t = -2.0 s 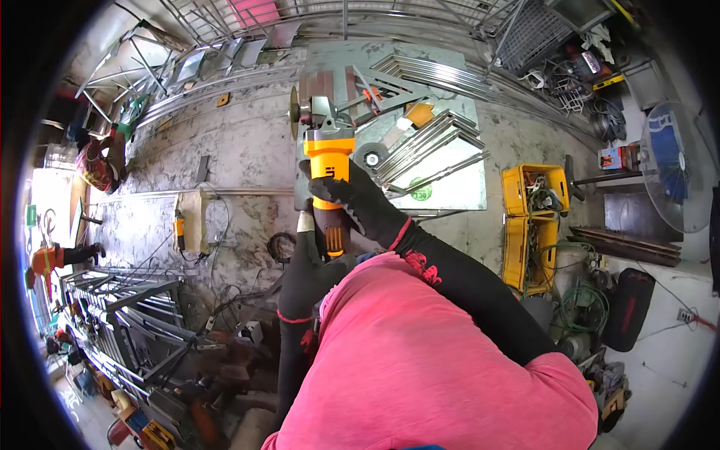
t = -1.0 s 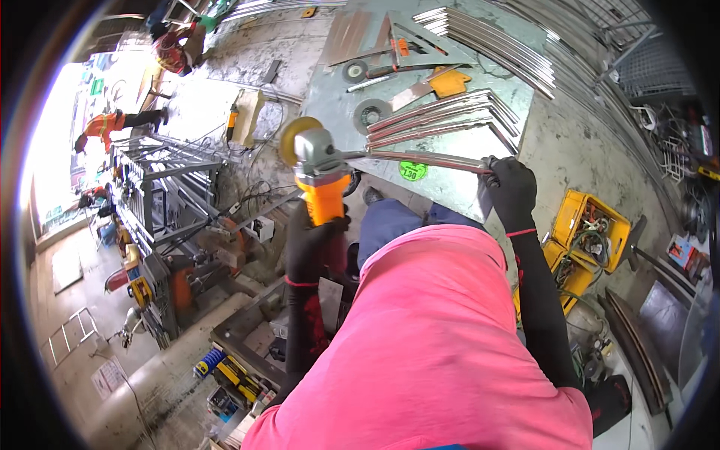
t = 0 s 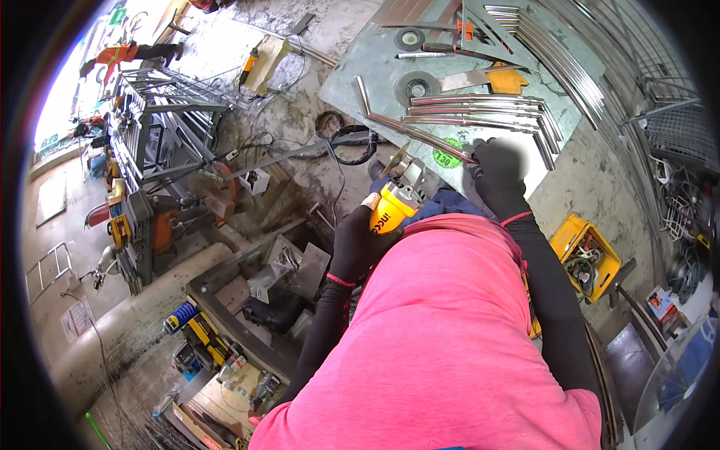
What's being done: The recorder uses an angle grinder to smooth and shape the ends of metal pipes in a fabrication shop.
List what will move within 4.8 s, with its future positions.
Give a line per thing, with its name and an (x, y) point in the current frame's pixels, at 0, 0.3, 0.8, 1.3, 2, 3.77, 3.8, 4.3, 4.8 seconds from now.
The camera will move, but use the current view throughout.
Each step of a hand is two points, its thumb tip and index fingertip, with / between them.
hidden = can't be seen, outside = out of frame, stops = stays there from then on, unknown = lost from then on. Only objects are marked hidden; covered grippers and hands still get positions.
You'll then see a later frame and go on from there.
yellow angle grinder: (394, 205) (401, 202) (389, 200) (398, 205) (410, 204) stops
bent steel pipe: (416, 134) (417, 133) (415, 134) (409, 136) (399, 131) stops
left hand: (399, 231)/(377, 198) (405, 227)/(383, 195) (402, 226)/(383, 198) (400, 230)/(379, 200) (414, 230)/(388, 201) stops
right hand: (476, 164)/(477, 150) (477, 165)/(478, 150) (482, 169)/(479, 155) (474, 177)/(470, 155) (463, 182)/(448, 172) (461, 182)/(443, 157) stops

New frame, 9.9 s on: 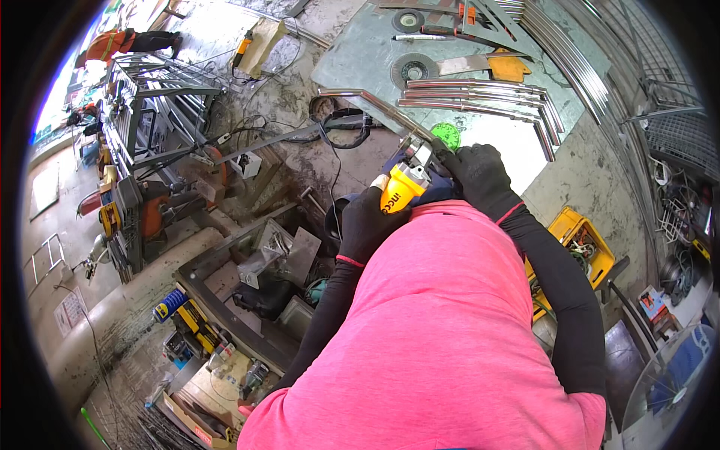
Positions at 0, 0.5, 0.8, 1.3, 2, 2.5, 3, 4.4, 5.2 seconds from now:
yellow angle grinder: (403, 186) (382, 187) (317, 161) (276, 132) (334, 79) (335, 78) (347, 51) stops
bent steel pipe: (396, 114) (421, 123) (435, 126) (412, 115) (421, 121) (421, 121) (395, 120) (432, 139) (360, 95)
left hand: (409, 210)/(382, 177) (391, 207)/(382, 186) (339, 178)/(328, 161) (300, 146)/(297, 139) (322, 148)/(312, 116) (317, 132)/(328, 106) (343, 85)/(330, 74) (386, 149)/(378, 134) (278, 127)/(288, 128)
right hand: (456, 167)/(438, 142) (490, 174)/(486, 156) (496, 167)/(497, 152) (479, 151)/(477, 135) (305, 94)/(311, 91) (303, 92)/(313, 84) (460, 146)/(468, 127) (504, 163)/(504, 144) (531, 173)/(533, 160)

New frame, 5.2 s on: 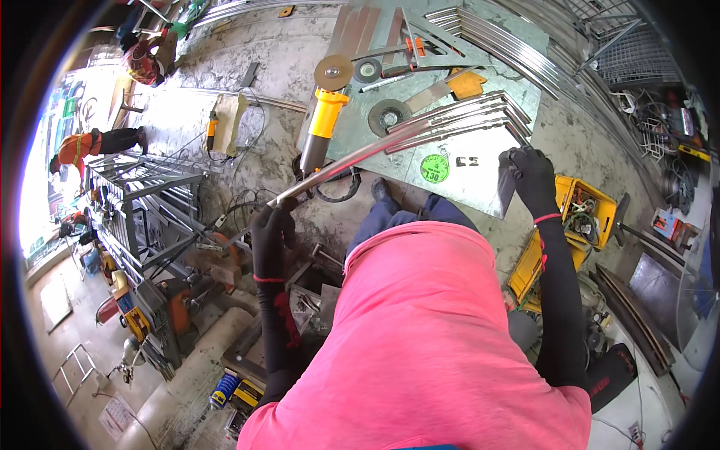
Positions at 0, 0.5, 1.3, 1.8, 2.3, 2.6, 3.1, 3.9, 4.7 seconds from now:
yellow angle grinder: (324, 117) (324, 117) (324, 117) (324, 117) (324, 117) (324, 117) (328, 109) (341, 193) (391, 187)
bent steel pipe: (354, 159) (453, 96) stops
flat metal bracket with short tube: (465, 161) (465, 161) (459, 173) (449, 172) (433, 138) (437, 142) (446, 164) (446, 179) (446, 179)
left hand: (289, 206)/(296, 204) (398, 112)/(397, 127) (429, 175)/(427, 185) (427, 172)/(432, 177) (404, 172)/(414, 170) (416, 184)/(422, 184) (345, 131)/(316, 112) (341, 219)/(346, 203) (345, 255)/(350, 234)
right hand: (515, 168)/(512, 156) (498, 183)/(501, 158) (473, 180)/(469, 161) (468, 181)/(467, 160) (443, 163)/(447, 125) (436, 152)/(428, 148) (448, 164)/(453, 173) (421, 205)/(413, 201) (365, 203)/(370, 190)

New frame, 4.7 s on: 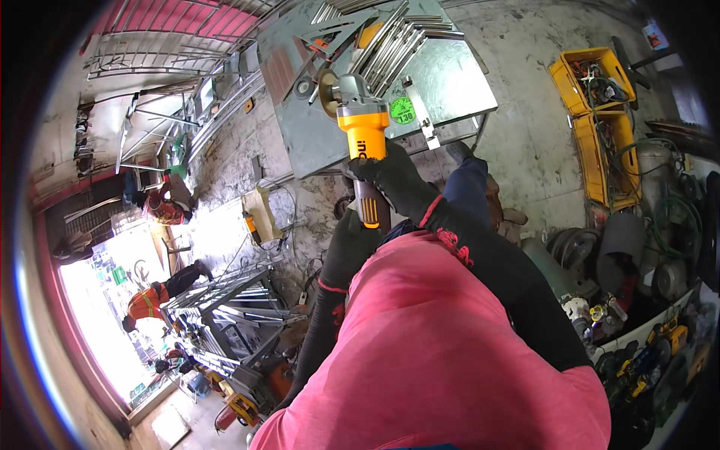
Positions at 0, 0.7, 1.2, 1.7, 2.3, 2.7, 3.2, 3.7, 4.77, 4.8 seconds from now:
yellow angle grinder: (366, 141) (358, 165) (361, 198) (382, 201) (315, 199) (327, 200) (357, 166) (379, 157) stops
flat metal bracket with short tube: (421, 114) (421, 114) (421, 114) (421, 114) (414, 129) (448, 147) (439, 153) (443, 159) (439, 153) (439, 153)
left hand: (376, 233)/(372, 212) (384, 200)/(357, 174) (366, 224)/(348, 198) (368, 237)/(357, 204) (348, 227)/(339, 207) (360, 234)/(352, 210) (382, 212)/(369, 185) (395, 205)/(381, 179) (386, 201)/(374, 184) (386, 201)/(374, 184)
right hand: (346, 165)/(351, 155) (342, 199)/(353, 180) (454, 105)/(446, 91) (430, 112)/(430, 94) (424, 118)/(414, 116) (435, 154)/(442, 141) (435, 156)/(431, 153) (447, 166)/(441, 150) (439, 161)/(437, 145) (439, 160)/(437, 145)

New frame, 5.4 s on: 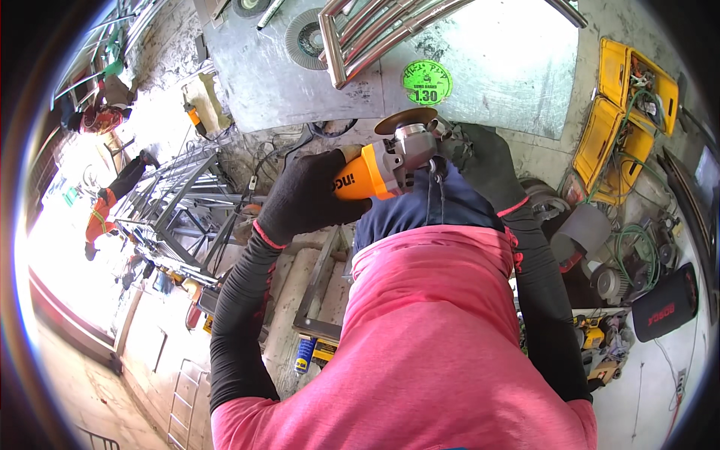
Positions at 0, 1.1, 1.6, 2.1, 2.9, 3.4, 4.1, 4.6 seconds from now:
yellow angle grinder: (368, 174) (366, 174) (346, 177) (357, 173) (359, 169) (359, 169) (337, 184) (353, 172)
left hand: (366, 205)/(360, 160) (360, 205)/(363, 158) (351, 212)/(353, 160) (348, 204)/(353, 159) (350, 200)/(355, 157) (358, 202)/(358, 158) (344, 217)/(346, 168) (353, 205)/(349, 167)

